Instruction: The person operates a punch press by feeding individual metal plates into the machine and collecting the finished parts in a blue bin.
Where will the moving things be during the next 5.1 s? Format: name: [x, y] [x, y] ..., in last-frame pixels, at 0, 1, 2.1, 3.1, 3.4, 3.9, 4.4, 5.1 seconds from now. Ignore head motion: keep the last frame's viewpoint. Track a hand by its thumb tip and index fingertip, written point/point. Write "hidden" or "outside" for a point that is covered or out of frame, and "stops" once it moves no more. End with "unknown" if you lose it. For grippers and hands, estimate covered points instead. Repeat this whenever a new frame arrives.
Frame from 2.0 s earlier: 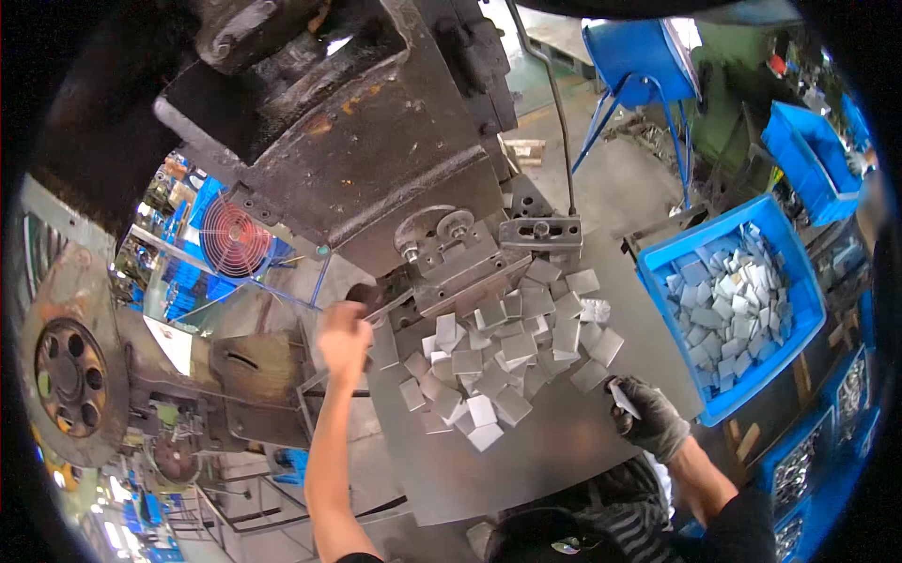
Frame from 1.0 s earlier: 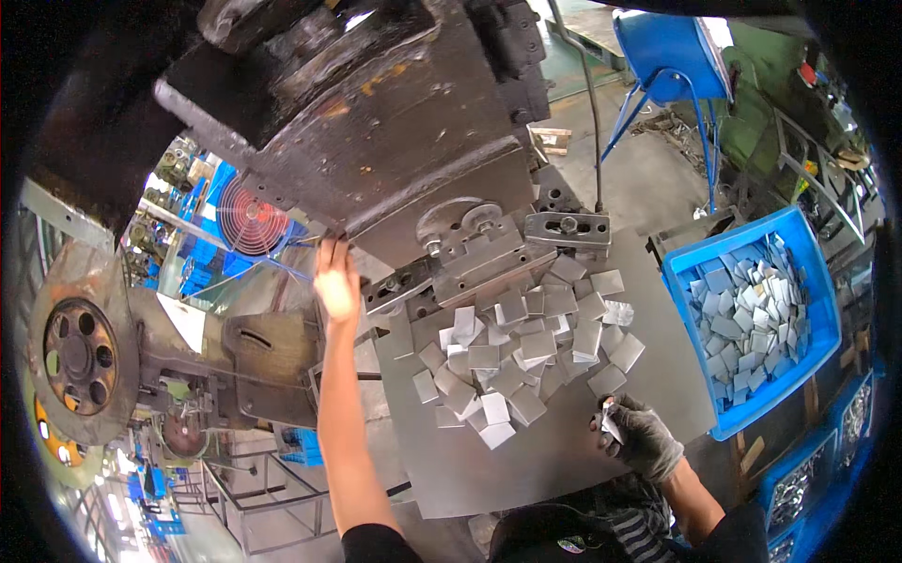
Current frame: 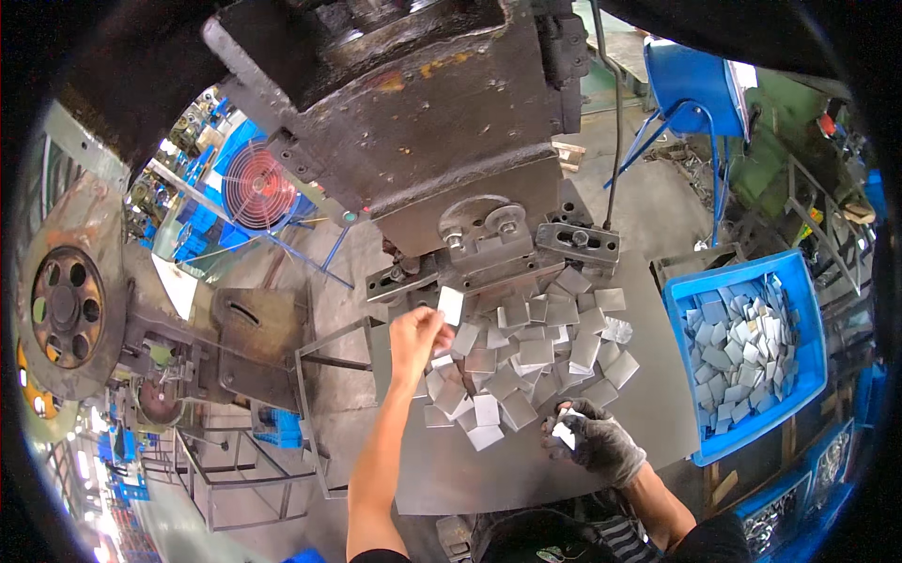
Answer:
stack of small metal plates: [565, 431] [579, 413] [540, 305] [583, 354] [523, 286] [507, 295] [519, 296] [564, 346]
square metal plate: [450, 305] [491, 247] [530, 290] hidden hidden hidden hidden hidden
square metal plate: hidden hidden [468, 272] [489, 252] [489, 252] hidden hidden hidden
square metal plate: hidden hidden hidden hidden [496, 322] [478, 253] [491, 248] hidden
square metal plate: hidden hidden hidden hidden hidden hidden [480, 282] [495, 322]
left hand: [443, 313]/[446, 326] [467, 257]/[472, 267] [466, 280]/[474, 294] [518, 323]/[506, 293] [502, 338]/[489, 305] [466, 258]/[473, 267] [471, 270]/[466, 273] [482, 319]/[488, 325]
right hand: [572, 417]/[562, 410] [583, 397]/[578, 386] [548, 285]/[535, 285] [588, 331]/[576, 327] [519, 264]/[510, 264] [501, 271]/[499, 267] [515, 273]/[507, 271] [575, 320]/[554, 322]

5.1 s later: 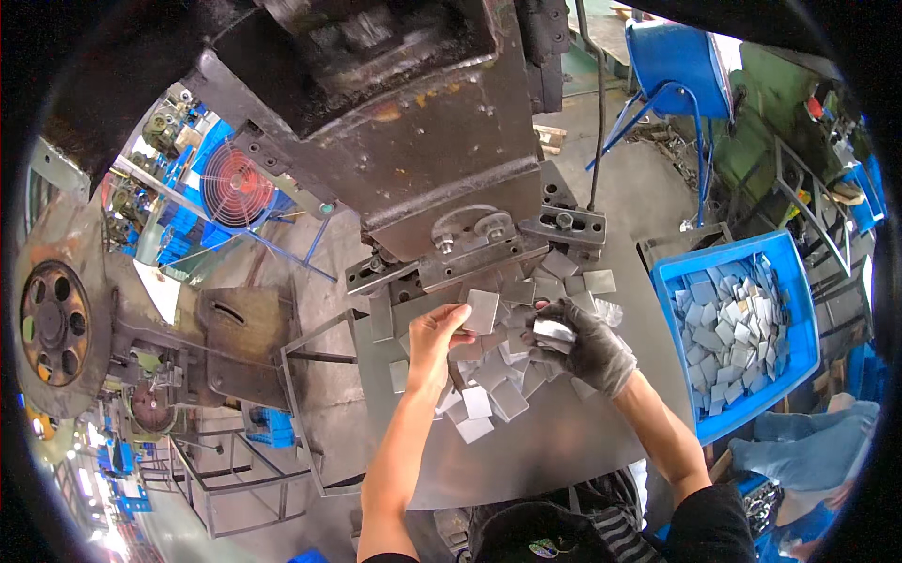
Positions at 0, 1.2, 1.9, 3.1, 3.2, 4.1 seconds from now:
stack of small metal plates: [552, 334] [570, 320] [577, 352] [578, 372] [580, 371] [585, 384]
square metal plate: [481, 311] [470, 236] hidden hidden hidden hidden
square metal plate: hidden hidden [456, 347] [471, 243] [483, 277] [471, 237]
left hand: [467, 309]/[473, 315] [461, 241]/[471, 248] [468, 367]/[457, 327] [462, 252]/[472, 257] [470, 274]/[480, 281] [457, 326]/[449, 299]
right hand: [564, 306]/[542, 308] [579, 296]/[560, 301] [580, 313]/[575, 326] [580, 342]/[557, 351] [581, 342]/[557, 348] [582, 351]/[574, 358]

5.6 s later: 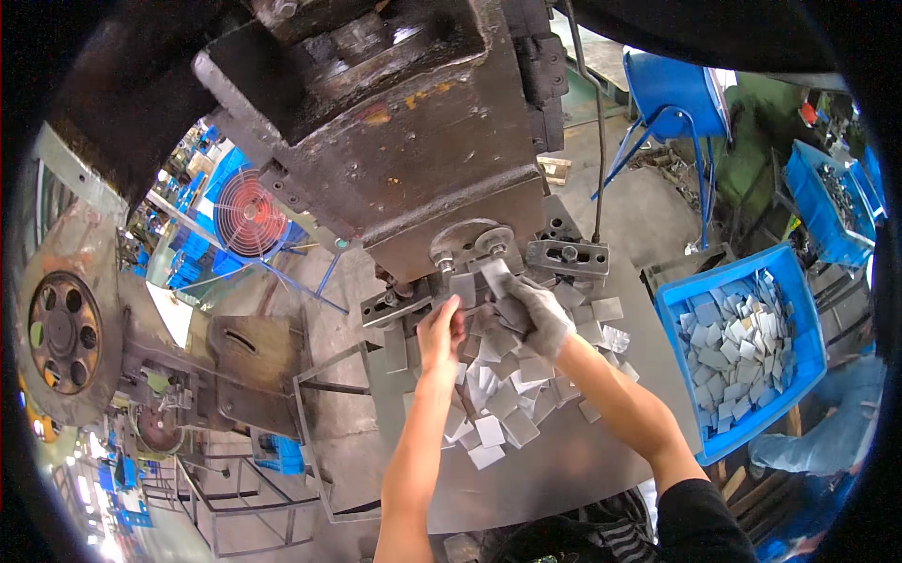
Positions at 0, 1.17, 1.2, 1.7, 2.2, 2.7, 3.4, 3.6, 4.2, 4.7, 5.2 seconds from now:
stack of small metal plates: [510, 308] [552, 346] [543, 341] [564, 326] hidden hidden hidden hidden hidden hidden hidden
square metal plate: [462, 290] [483, 272] [483, 272] [547, 295] hidden hidden hidden hidden hidden hidden hidden
square metal plate: hidden hidden hidden hidden [482, 379] [473, 349] [483, 270] [478, 272] [478, 272] [550, 307] [638, 374]
square metal plate: hidden hidden hidden hidden hidden hidden hidden hidden [460, 379] [479, 275] [485, 269]
left hand: [452, 300]/[457, 308] [460, 437]/[432, 398] [461, 442]/[434, 403] [485, 396]/[472, 370] [476, 397]/[468, 372] [467, 361]/[465, 365] [475, 273]/[485, 279] [461, 280]/[468, 294] [452, 374]/[445, 370] [472, 281]/[484, 285] [521, 336]/[502, 312]
right hand: [509, 280]/[502, 281] [550, 310]/[539, 315] [541, 303]/[531, 307] [562, 288]/[544, 294] [795, 329]/[795, 320] [665, 349]/[667, 332] [537, 366]/[535, 327] [531, 371]/[528, 339] [554, 315]/[537, 314] [567, 300]/[557, 301] [644, 348]/[632, 355]

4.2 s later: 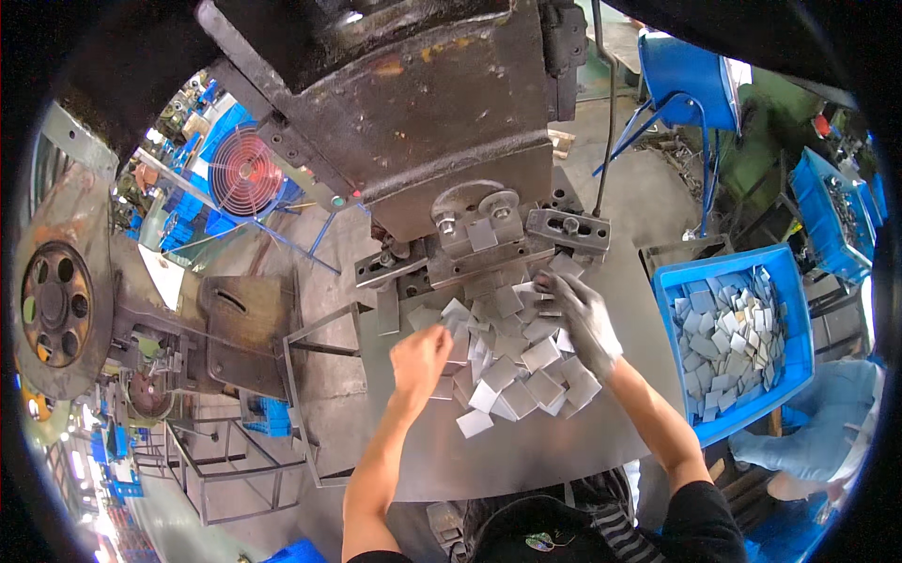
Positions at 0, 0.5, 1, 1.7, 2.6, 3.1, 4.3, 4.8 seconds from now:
square metal plate: [482, 235] [554, 276] [636, 353] hidden hidden hidden hidden hidden
square metal plate: [457, 342] [483, 238] [489, 233] hidden hidden hidden hidden hidden
square metal plate: hidden hidden hidden hidden [486, 234] [506, 237] stops
square metal plate: hidden hidden hidden hidden hidden hidden [455, 290] [485, 236]
handful of small metal plates: hidden hidden hidden hidden [598, 370] [612, 374] [575, 326] [594, 375]
left hand: [449, 337]/[442, 332] [476, 243]/[487, 249] [521, 303]/[503, 277] [514, 329]/[502, 293] [473, 243]/[480, 249] [476, 260]/[471, 265] [456, 290]/[452, 300] [482, 235]/[487, 243]
right hand: [558, 285]/[539, 282] [571, 270]/[560, 271] [643, 327]/[631, 333] [503, 244]/[500, 246] [598, 335]/[578, 336] [613, 338]/[591, 337] [574, 294]/[564, 298] [593, 338]/[584, 340]

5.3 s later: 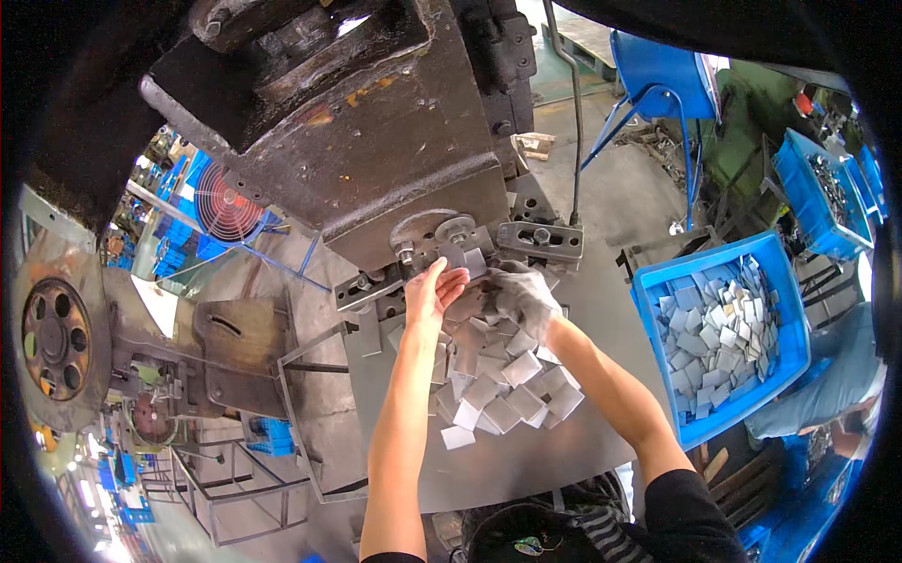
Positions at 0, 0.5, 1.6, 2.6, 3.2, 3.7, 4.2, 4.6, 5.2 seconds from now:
square metal plate: [474, 262] [490, 272] hidden hidden hidden hidden hidden hidden hidden
square metal plate: [451, 258] [469, 248] [504, 346] hidden hidden hidden hidden hidden hidden
square metal plate: hidden hidden hidden [455, 345] [447, 257] [448, 263] hidden hidden hidden
square metal plate: hidden hidden hidden hidden hidden hidden [404, 350] [404, 347] [450, 255]
handful of small metal plates: hidden hidden [567, 387] [562, 397] [564, 407] [569, 398] [541, 360] [547, 376] [548, 378]
left hand: [442, 261]/[449, 267] [463, 254]/[469, 259] [489, 359]/[492, 356] [463, 367]/[462, 335] [440, 261]/[445, 267] [443, 259]/[447, 265] [410, 354]/[408, 331] [403, 342]/[393, 342] [442, 256]/[449, 261]
right hand: [492, 274]/[489, 273] [500, 279]/[493, 268] [561, 350]/[552, 347] [567, 368]/[554, 367] [568, 376]/[556, 376] [571, 366]/[562, 369] [557, 324]/[535, 333] [558, 340]/[543, 346] [561, 340]/[539, 350]

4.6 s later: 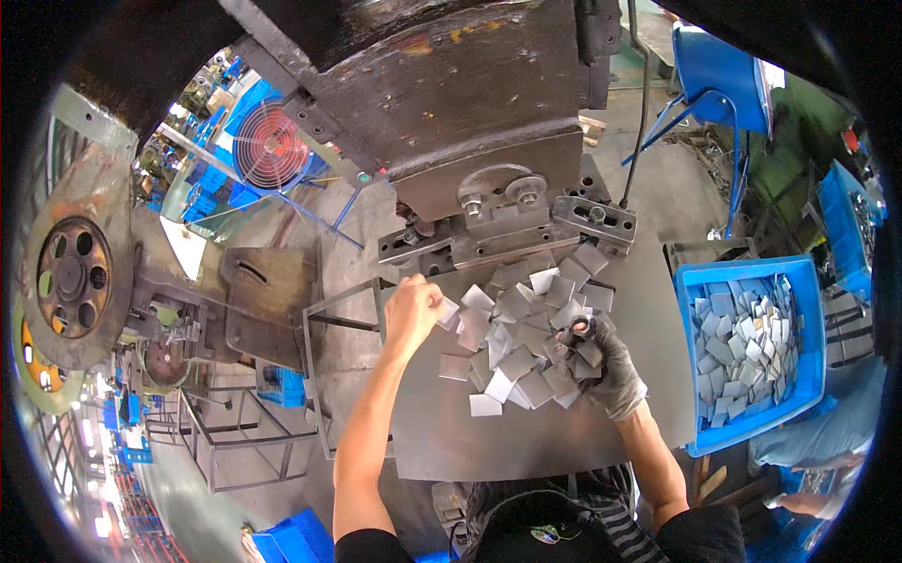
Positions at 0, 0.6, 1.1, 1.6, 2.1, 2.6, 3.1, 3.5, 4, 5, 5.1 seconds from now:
square metal plate: [444, 310] [504, 222] [523, 241] hidden hidden hidden hidden hidden hidden hidden hidden
square metal plate: hidden hidden hidden [472, 318] [485, 238] [504, 220] [545, 269] [574, 320] [574, 324] hidden hidden
square metal plate: hidden hidden hidden hidden hidden hidden hidden [503, 313] [504, 222] hidden hidden
handful of small metal plates: [586, 358] [587, 360] [579, 334] [577, 334] [583, 338] [583, 338] [579, 324] [586, 330] [585, 332] [678, 334] [728, 342]
left hand: [444, 305]/[434, 303] [496, 223]/[502, 229] [510, 249]/[515, 259] [479, 340]/[461, 301] [475, 245]/[476, 253] [496, 222]/[500, 229] [525, 268]/[523, 278] [493, 306]/[487, 297] [492, 225]/[496, 231] [521, 357]/[521, 331] [517, 356]/[514, 332]
right hand: [602, 323]/[587, 327] [606, 323]/[583, 330] [607, 298]/[572, 299] [606, 304]/[576, 306] [613, 309]/[582, 309] [611, 310]/[583, 310] [613, 292]/[581, 289] [617, 301]/[585, 298] [614, 303]/[584, 303] [711, 317]/[687, 306] [758, 332]/[741, 314]

